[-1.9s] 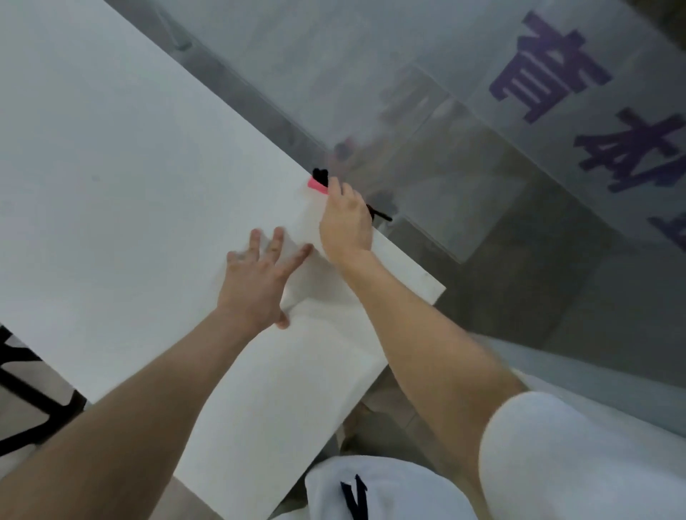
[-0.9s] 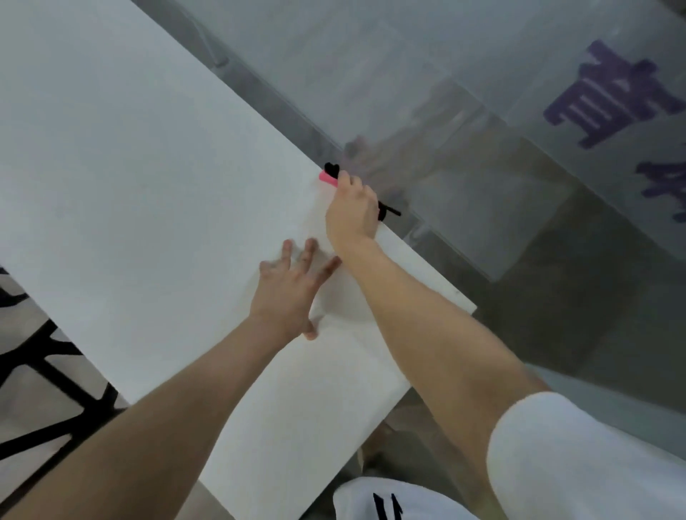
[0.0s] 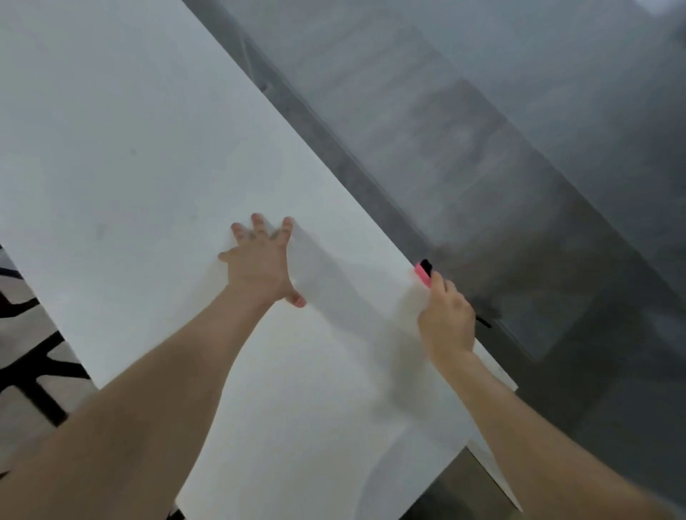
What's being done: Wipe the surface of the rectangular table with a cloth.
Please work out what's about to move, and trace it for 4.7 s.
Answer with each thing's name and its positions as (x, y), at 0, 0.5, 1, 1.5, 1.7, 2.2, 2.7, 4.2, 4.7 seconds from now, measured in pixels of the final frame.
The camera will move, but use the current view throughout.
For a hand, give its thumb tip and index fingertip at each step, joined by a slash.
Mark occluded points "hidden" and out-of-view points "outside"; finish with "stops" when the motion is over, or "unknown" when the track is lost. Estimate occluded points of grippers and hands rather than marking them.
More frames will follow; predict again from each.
pink cloth with black trim: (434, 285) (356, 200) (309, 144) (299, 134) (289, 122) (285, 122) (278, 117) (221, 54) (355, 205)
left hand: (306, 305)/(288, 212) (306, 302)/(286, 211) (307, 300)/(285, 209) (267, 243)/(225, 163) (267, 243)/(227, 157) (266, 245)/(225, 154) (267, 244)/(225, 153) (264, 240)/(223, 150) (262, 241)/(224, 157)
right hand: (445, 311)/(443, 277) (371, 215)/(368, 184) (314, 154)/(314, 146) (303, 145)/(302, 127) (304, 145)/(298, 112) (300, 135)/(289, 101) (278, 130)/(283, 101) (211, 64)/(227, 40) (341, 217)/(357, 190)

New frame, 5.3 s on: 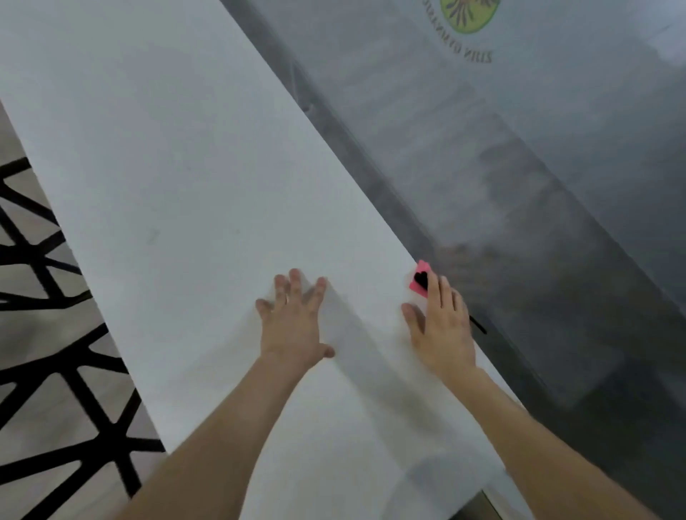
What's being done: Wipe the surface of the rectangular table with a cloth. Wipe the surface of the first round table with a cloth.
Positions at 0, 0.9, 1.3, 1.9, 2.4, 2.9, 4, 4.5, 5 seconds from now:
pink cloth with black trim: (429, 289) (479, 356) (509, 392) outside outside outside outside outside outside
left hand: (338, 345)/(319, 268) (400, 419)/(400, 377) (419, 461)/(416, 390) outside outside outside outside outside outside
right hand: (409, 304)/(436, 275) (478, 360)/(482, 330) (530, 414)/(511, 371) outside outside outside outside outside outside

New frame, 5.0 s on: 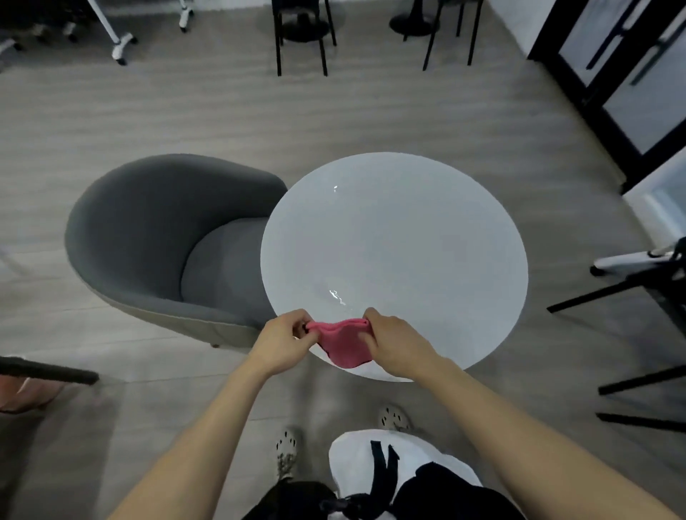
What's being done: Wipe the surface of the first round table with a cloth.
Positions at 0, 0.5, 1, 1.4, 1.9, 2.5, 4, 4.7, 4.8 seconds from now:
pink cloth with black trim: (343, 341) (341, 322) (356, 313) (361, 323) (322, 283) (328, 289) (481, 333) (448, 325) (378, 340)
left hand: (316, 332)/(311, 338) (327, 294)/(322, 289) (275, 303)/(273, 264) (275, 275)/(296, 223) (274, 275)/(294, 223) (275, 275)/(295, 223) (322, 357)/(327, 298) stops
right hand: (363, 331)/(371, 332) (374, 322)/(388, 308) (342, 309)/(367, 294) (350, 312)/(373, 299) (310, 277)/(331, 262) (315, 286)/(335, 267) (456, 318)/(484, 307) (424, 315)/(445, 297) (356, 341)/(367, 313)

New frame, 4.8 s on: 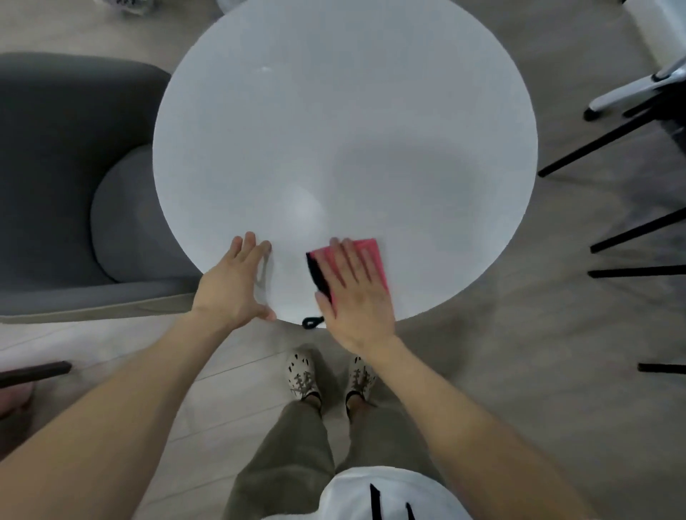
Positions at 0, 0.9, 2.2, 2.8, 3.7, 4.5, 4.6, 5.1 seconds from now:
pink cloth with black trim: (348, 278) (312, 271) (167, 170) (159, 163) outside (305, 15) (234, 70) (370, 9)
left hand: (281, 318)/(264, 235) (239, 285)/(186, 266) (248, 288)/(204, 266) (257, 280)/(186, 213) (253, 208)/(220, 110) (253, 206)/(224, 103) (254, 208)/(223, 106) (254, 208)/(225, 109)
right hand: (319, 286)/(326, 246) (317, 302)/(281, 286) (160, 196)/(133, 179) (169, 184)/(139, 181) (299, 5)/outside (280, 26)/outside (215, 82)/(207, 55) (342, 20)/outside

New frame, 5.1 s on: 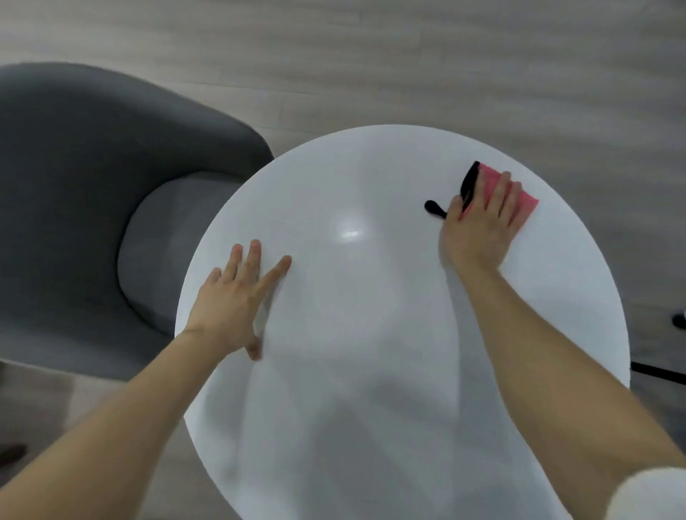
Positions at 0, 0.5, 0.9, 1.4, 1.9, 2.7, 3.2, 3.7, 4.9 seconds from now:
pink cloth with black trim: (495, 201) (421, 244) (280, 286) (448, 253) (437, 293) (332, 466) (521, 518) (494, 468) (480, 348)
left hand: (267, 361)/(287, 246) (265, 353)/(217, 303) (260, 395)/(214, 291) (259, 393)/(213, 289) (254, 398)/(229, 340) (237, 479)/(237, 421) (313, 491)/(322, 448) (369, 455)/(378, 409) (381, 462)/(374, 372)
right hand: (459, 198)/(487, 171) (395, 252)/(399, 213) (248, 302)/(253, 259) (410, 257)/(432, 223) (413, 297)/(421, 258) (297, 477)/(312, 430) (486, 502)/(522, 472) (476, 485)/(469, 443) (464, 364)/(448, 331)

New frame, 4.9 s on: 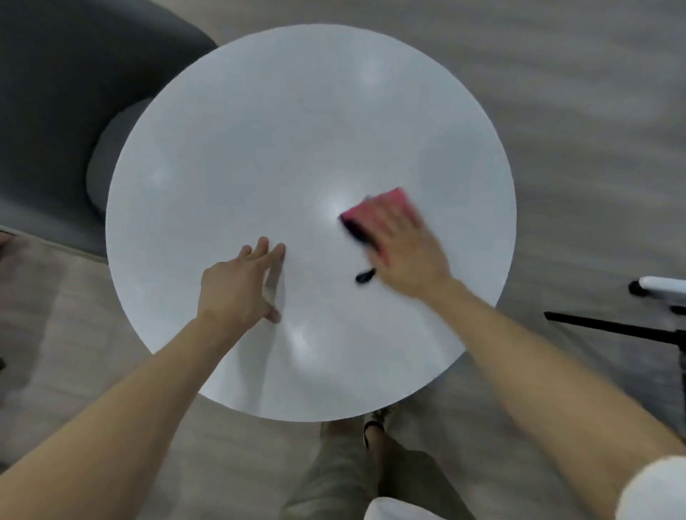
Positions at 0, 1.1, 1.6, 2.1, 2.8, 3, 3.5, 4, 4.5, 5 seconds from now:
pink cloth with black trim: (383, 225) (332, 316) (287, 279) (388, 222) (478, 215) (415, 294) (479, 135) (434, 110) (401, 143) (422, 149)
left hand: (284, 321)/(285, 241) (263, 360)/(227, 340) (291, 384)/(242, 357) (284, 383)/(249, 357) (350, 324)/(332, 287) (360, 323)/(341, 269) (397, 272)/(353, 198) (395, 272)/(353, 194) (390, 275)/(346, 193) (389, 264)/(345, 189)
right hand: (367, 240)/(354, 208) (334, 347)/(297, 334) (276, 308)/(247, 281) (360, 238)/(353, 200) (457, 225)/(458, 186) (393, 316)/(379, 279) (460, 149)/(458, 113) (429, 132)/(405, 106) (414, 164)/(379, 164) (439, 166)/(408, 176)

